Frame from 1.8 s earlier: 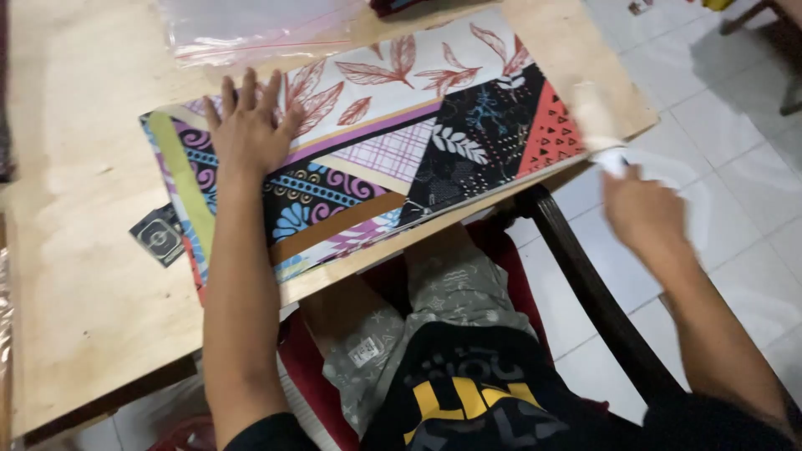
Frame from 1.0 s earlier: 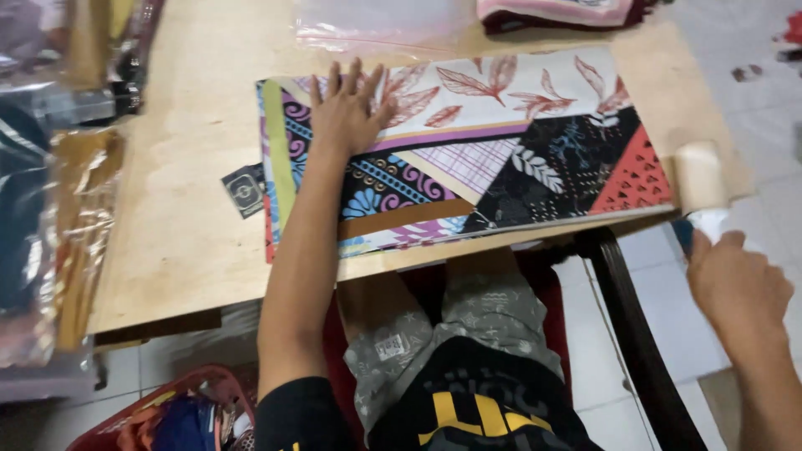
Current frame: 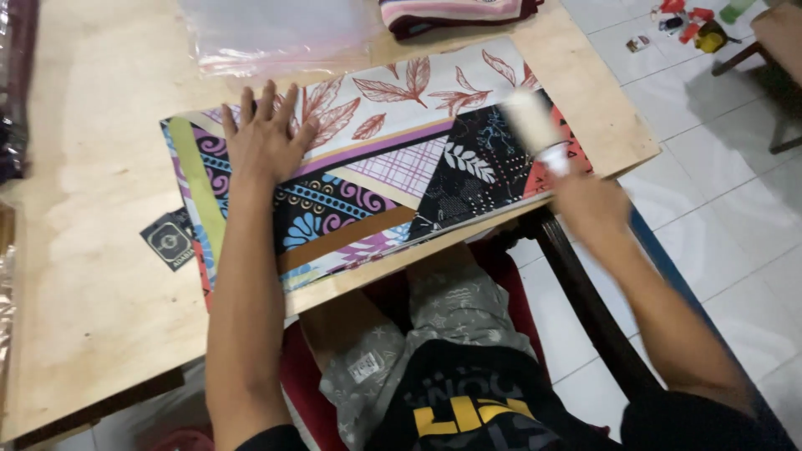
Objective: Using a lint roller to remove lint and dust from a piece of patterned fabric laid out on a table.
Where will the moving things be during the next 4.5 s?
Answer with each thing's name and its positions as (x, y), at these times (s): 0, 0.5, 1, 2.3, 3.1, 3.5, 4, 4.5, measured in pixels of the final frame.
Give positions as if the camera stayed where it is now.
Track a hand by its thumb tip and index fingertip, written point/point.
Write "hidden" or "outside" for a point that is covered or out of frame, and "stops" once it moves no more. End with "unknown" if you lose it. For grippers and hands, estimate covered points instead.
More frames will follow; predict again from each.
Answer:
lint roller with white handle: (538, 130) (373, 99) (536, 52) (456, 86) (466, 115) (493, 117) (567, 123) (476, 188)
right hand: (554, 174)/(579, 180) (392, 142)/(418, 142) (541, 77)/(559, 99) (469, 126)/(497, 137) (489, 157)/(511, 165) (510, 162)/(535, 173) (574, 162)/(598, 175) (501, 236)/(525, 228)

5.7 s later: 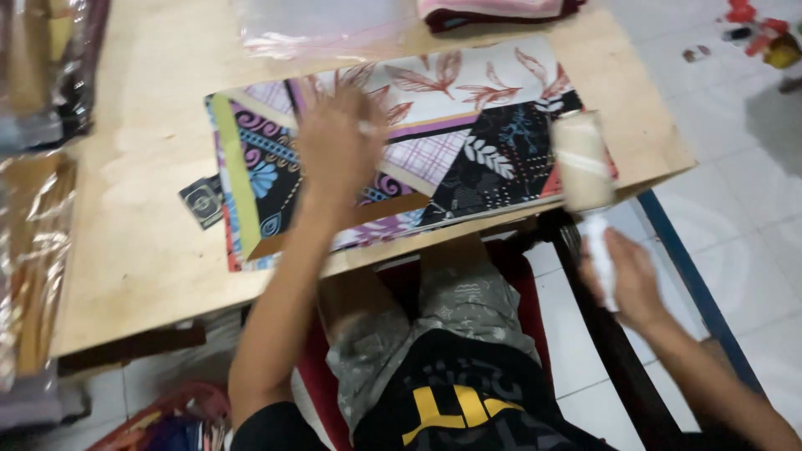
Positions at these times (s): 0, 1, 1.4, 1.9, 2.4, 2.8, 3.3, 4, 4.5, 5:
lint roller with white handle: (586, 185) (438, 178) (431, 173) (373, 190) (262, 217) (328, 154) (278, 114) (336, 71) (205, 92) (264, 100)
left hand: (381, 102)/(370, 116) (458, 235)/(435, 239) (452, 222)/(433, 238) (392, 240)/(377, 257) (295, 254)/(294, 279) (356, 205)/(344, 229) (300, 160)/(305, 184) (348, 118)/(347, 135) (242, 154)/(245, 157) (285, 139)/(283, 164)
right hand: (609, 233)/(585, 252) (478, 96)/(474, 53) (475, 99)/(471, 69) (476, 97)/(471, 68) stops

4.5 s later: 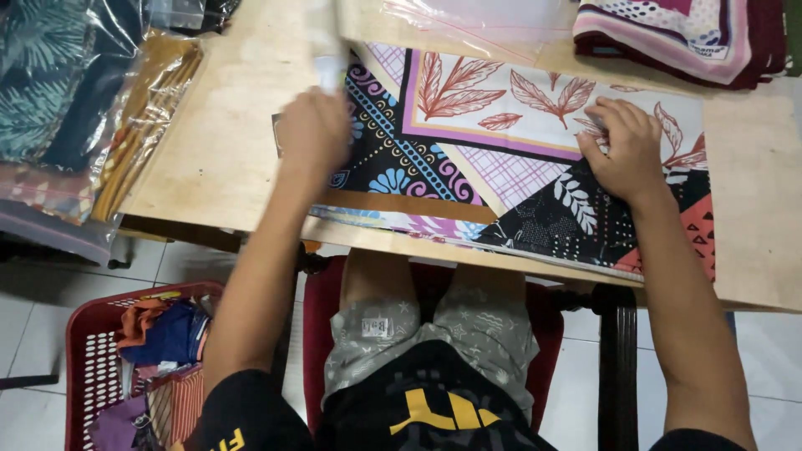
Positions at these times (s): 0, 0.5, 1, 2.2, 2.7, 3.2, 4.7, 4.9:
lint roller with white handle: (325, 40) (374, 66) (519, 94) (601, 112) (590, 124) (527, 156) outside outside
left hand: (333, 109)/(334, 112) (377, 110)/(365, 132) (510, 139)/(486, 152) (494, 153)/(496, 176) (440, 98)/(422, 56) (439, 96)/(417, 54) (431, 88)/(407, 48) (429, 66)/(411, 29)
right hand: (583, 135)/(587, 112) (584, 137)/(587, 114) (583, 132)/(587, 112) (581, 146)/(563, 155) (590, 171)/(617, 152) (529, 200)/(555, 208) (784, 373)/outside (800, 358)/outside

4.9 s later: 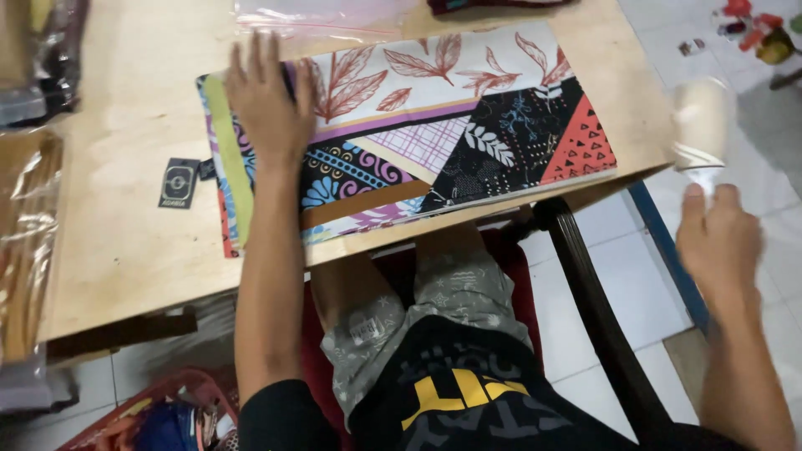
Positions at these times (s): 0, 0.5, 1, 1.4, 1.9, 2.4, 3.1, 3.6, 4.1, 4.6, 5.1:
lint roller with white handle: (702, 138) (400, 116) (348, 64) (157, 114) (375, 68) (212, 101) (229, 115) (355, 71) (262, 80) (195, 105) (424, 67)
left hand: (305, 62)/(272, 32) (450, 151)/(437, 170) (360, 106)/(356, 117) (193, 147)/(185, 159) (381, 108)/(379, 125) (241, 128)/(241, 160) (243, 132)/(239, 160) (373, 109)/(363, 127) (281, 109)/(279, 130) (228, 134)/(222, 156) (425, 110)/(410, 119)
right hand: (698, 189)/(711, 208) (446, 177)/(430, 165) (485, 49)/(493, 22) (479, 46)/(493, 16) (486, 42)/(495, 17) stops

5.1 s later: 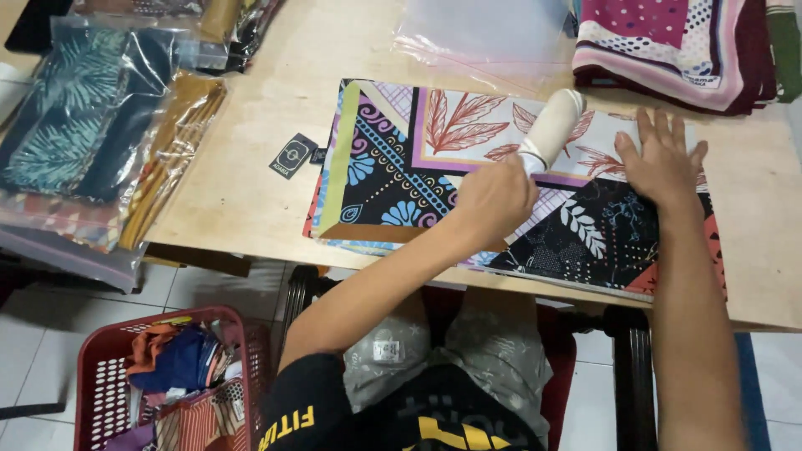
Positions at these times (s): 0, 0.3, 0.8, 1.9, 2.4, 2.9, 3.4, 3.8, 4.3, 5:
lint roller with white handle: (546, 137) (534, 124) (408, 100) (432, 110) (308, 150) (335, 213) (372, 247) (257, 239) (472, 225) (520, 153)
left hand: (531, 175)/(513, 178) (520, 155)/(508, 164) (411, 131)/(397, 147) (423, 158)/(418, 159) (315, 190)/(307, 194) (327, 264)/(313, 241) (368, 291)/(347, 298) (263, 291)/(264, 306) (503, 290)/(511, 264) (492, 266)/(506, 251)
right hand: (621, 133)/(641, 109) (621, 133)/(641, 108) (619, 131)/(639, 108) (616, 133)/(637, 111) (614, 132)/(635, 110) (616, 134)/(635, 112) (617, 134)/(639, 112) (627, 133)/(644, 103) (503, 286)/(490, 270) (586, 153)/(563, 140)

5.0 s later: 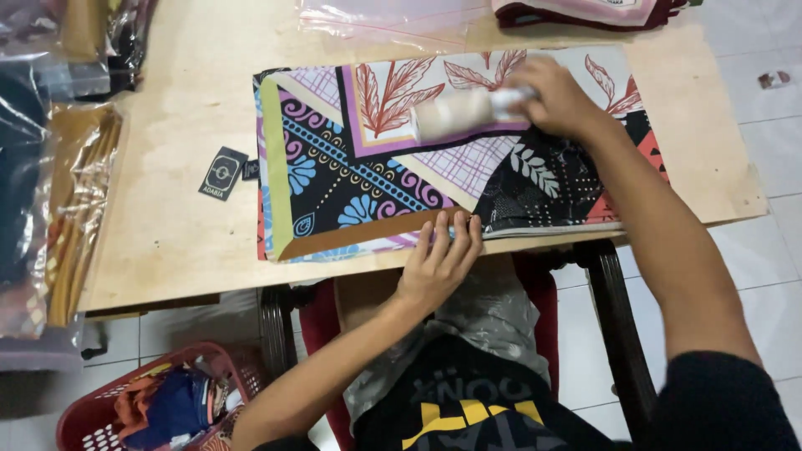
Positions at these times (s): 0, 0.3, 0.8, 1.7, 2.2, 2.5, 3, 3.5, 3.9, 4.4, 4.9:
lint roller with white handle: (466, 113) (450, 34) (487, 142) (585, 182) (592, 139) (665, 110) (486, 91) (654, 54) (514, 60) (541, 31) (505, 58)
left hand: (466, 237)/(477, 220) (463, 241)/(476, 220) (472, 87)/(485, 74) (468, 178)/(457, 128) (468, 160)/(449, 108) (464, 164)/(442, 104) (465, 167)/(433, 99) (462, 169)/(432, 97) (460, 149)/(429, 111) (460, 143)/(429, 106) (504, 139)/(484, 116)
right hand: (530, 99)/(505, 90) (493, 46)/(495, 32) (541, 142)/(531, 125) (594, 246)/(608, 239) (602, 194)/(629, 197) (662, 148)/(686, 163) (503, 133)/(526, 135) (655, 99)/(660, 123) (528, 94)/(505, 118) (538, 68)/(525, 82) (465, 133)/(476, 130)

